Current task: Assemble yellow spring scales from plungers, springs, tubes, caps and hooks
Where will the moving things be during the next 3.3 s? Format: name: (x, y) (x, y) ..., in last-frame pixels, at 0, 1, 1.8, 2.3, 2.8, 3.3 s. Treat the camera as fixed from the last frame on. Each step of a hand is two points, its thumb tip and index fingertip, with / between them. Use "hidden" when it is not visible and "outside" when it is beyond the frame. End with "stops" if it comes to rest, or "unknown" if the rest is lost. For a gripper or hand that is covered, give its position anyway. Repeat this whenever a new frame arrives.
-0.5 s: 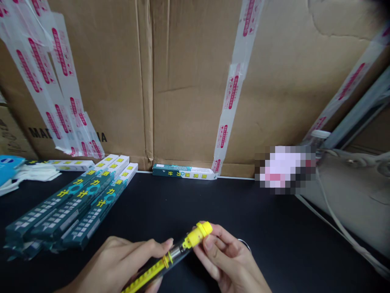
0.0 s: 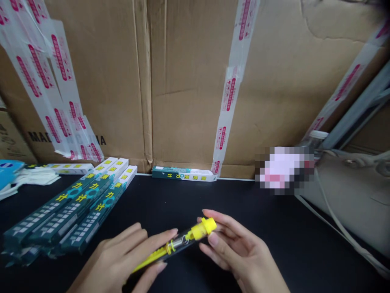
yellow spring scale with clear tube: (169, 248) (168, 239) (162, 237) (159, 232) (156, 239) (157, 239)
bent metal wire handle: hidden hidden (242, 261) (211, 250) (198, 254) (195, 256)
left hand: (158, 253)/(177, 233) (151, 241)/(178, 225) (159, 238)/(163, 233) (147, 238)/(170, 222) (158, 243)/(170, 226) (157, 240)/(170, 230)
right hand: (208, 234)/(206, 213) (204, 237)/(201, 223) (239, 253)/(230, 241) (212, 235)/(202, 245) (204, 242)/(193, 231) (212, 250)/(190, 233)

